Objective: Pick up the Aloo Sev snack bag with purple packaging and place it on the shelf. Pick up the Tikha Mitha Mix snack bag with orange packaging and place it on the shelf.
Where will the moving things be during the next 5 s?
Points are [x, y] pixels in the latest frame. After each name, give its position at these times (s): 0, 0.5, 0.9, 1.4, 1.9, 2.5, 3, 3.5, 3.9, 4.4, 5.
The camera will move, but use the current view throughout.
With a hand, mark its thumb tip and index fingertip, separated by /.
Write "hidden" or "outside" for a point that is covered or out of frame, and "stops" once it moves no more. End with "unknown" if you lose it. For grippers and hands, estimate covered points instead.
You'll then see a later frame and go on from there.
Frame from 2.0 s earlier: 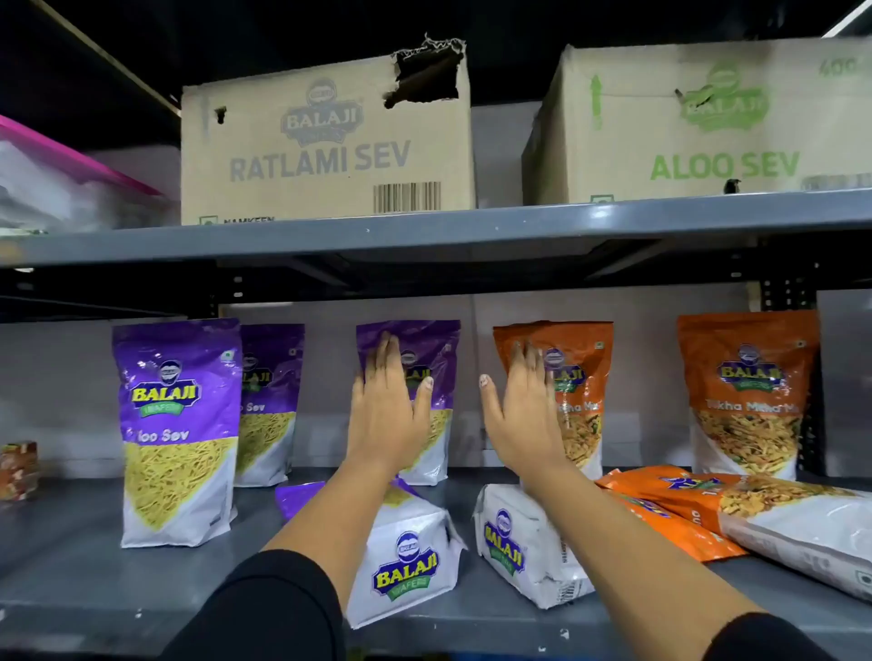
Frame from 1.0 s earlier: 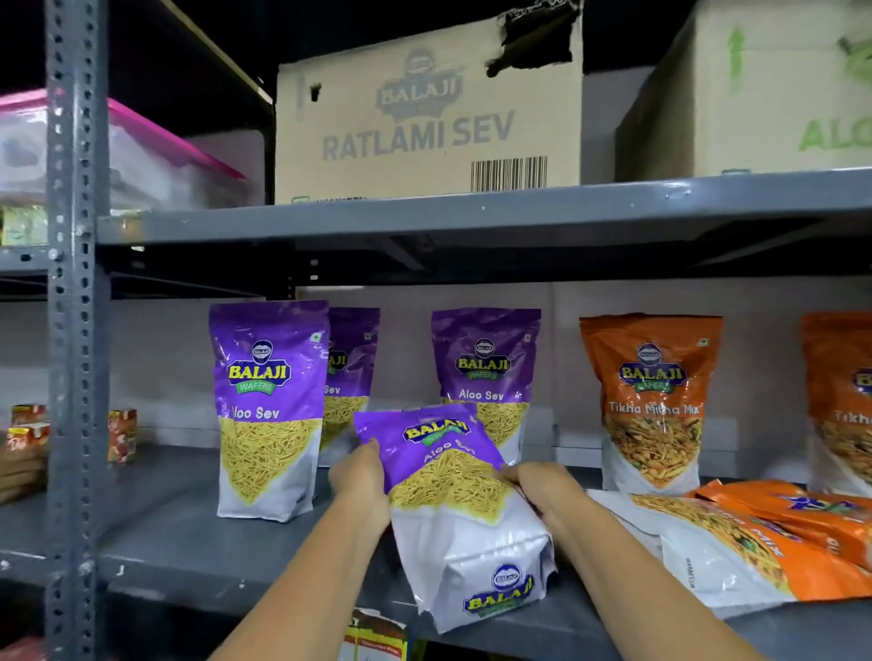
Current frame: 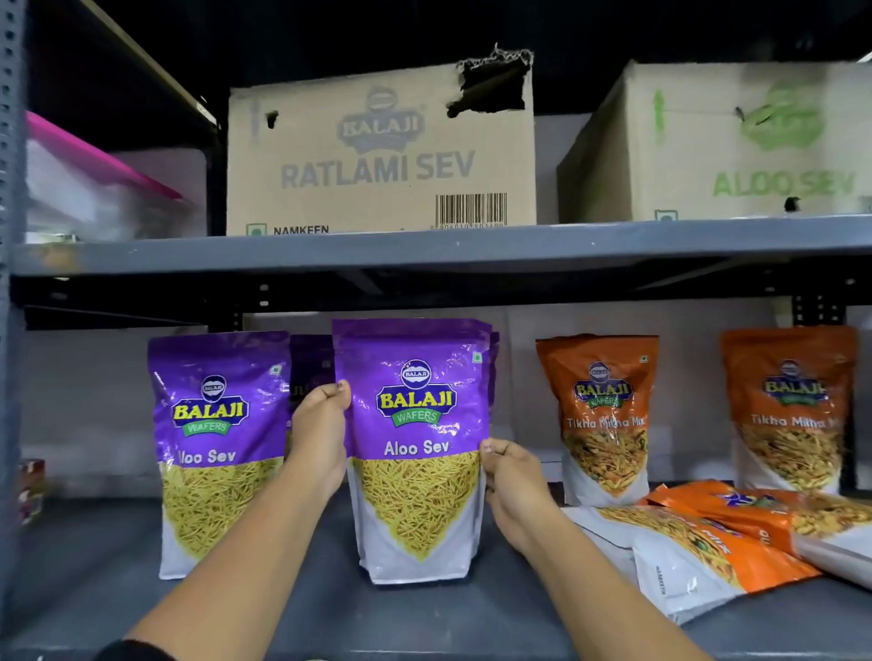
orange Tikha Mitha Mix snack bag: [674, 552] [674, 552] [674, 552] [681, 557] [647, 460] [608, 445] stops
orange Tikha Mitha Mix snack bag: [797, 525] [797, 525] [797, 525] [797, 525] [797, 525] [797, 525] [797, 525] [797, 525] outside outside outside
left hand: [351, 385]/[355, 389] [376, 378]/[361, 351] [591, 478]/[596, 484] [595, 485]/[576, 482] [543, 416]/[556, 421] [516, 477]/[522, 476] [535, 485]/[538, 480] [741, 483]/[732, 460] [716, 469]/[718, 486] [764, 372]/[781, 385] [783, 368]/[792, 374]
right hand: [479, 455]/[467, 458] [506, 445]/[501, 420] [683, 496]/[675, 476] [691, 517]/[690, 504] [659, 493]/[629, 491] [660, 451]/[639, 450] [664, 460]/[643, 465] [793, 446]/[793, 458] [846, 474]/[851, 491] outside outside

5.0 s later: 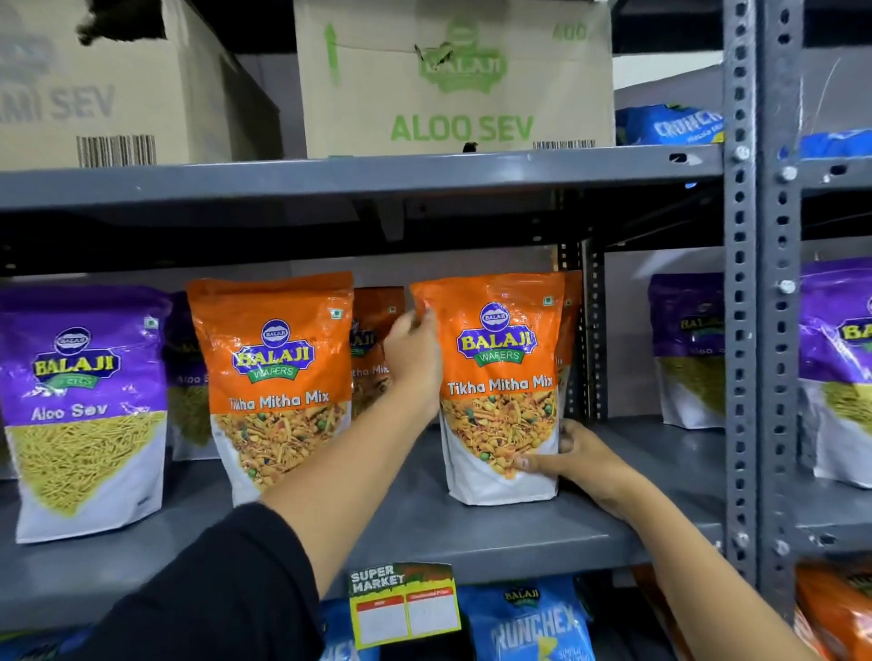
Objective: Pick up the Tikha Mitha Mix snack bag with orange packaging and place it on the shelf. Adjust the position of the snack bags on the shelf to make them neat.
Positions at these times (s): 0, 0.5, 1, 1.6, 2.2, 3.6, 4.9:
purple Aloo Sev snack bag: [84, 412] [84, 412] [84, 412] [84, 412] [84, 412] [141, 402] [135, 400]
orange Tikha Mitha Mix snack bag: [277, 395] [277, 395] [277, 395] [284, 396] [329, 390] stops
orange Tikha Mitha Mix snack bag: [497, 390] [531, 384] [554, 383] [578, 382] stops
left hand: [427, 311]/[440, 317] [481, 415]/[497, 425] [465, 405]/[481, 410] [232, 437]/[255, 431] [248, 436]/[269, 428] [33, 450]/[101, 444] [258, 290]/[260, 308]
right hand: [512, 468]/[527, 428] [581, 393]/[560, 416] [607, 390]/[593, 399] [340, 430]/[335, 423] [397, 420]/[367, 430] [157, 444]/[178, 455] [401, 417]/[398, 418]

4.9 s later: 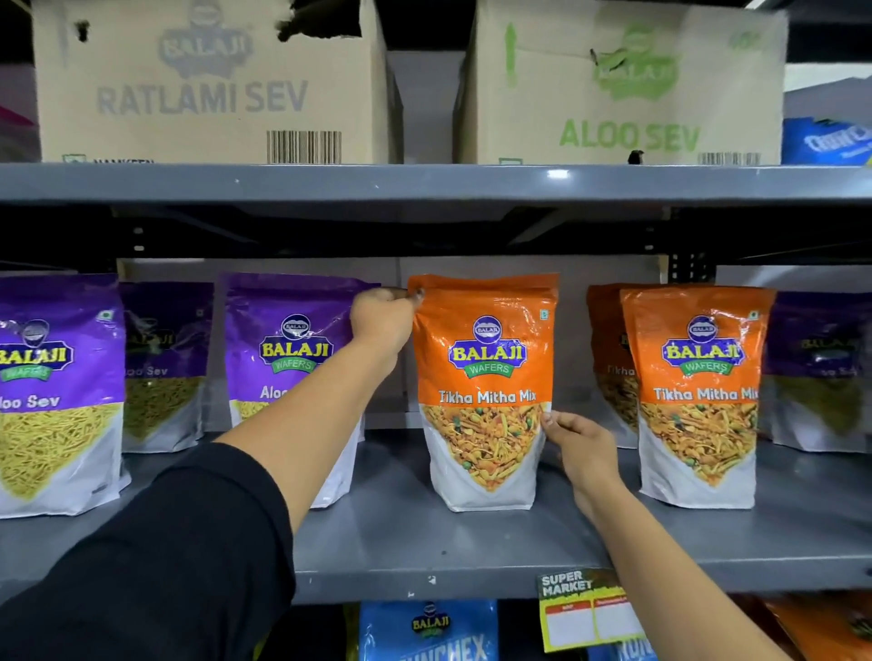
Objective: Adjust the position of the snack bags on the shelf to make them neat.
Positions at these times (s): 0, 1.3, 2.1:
orange Tikha Mitha Mix snack bag: [698, 395] [683, 395] [721, 398]
left hand: [422, 288]/[413, 305] [624, 318]/[635, 329] [485, 312]/[468, 270]
right hand: [544, 422]/[536, 422] [739, 458]/[720, 451] [652, 376]/[662, 346]

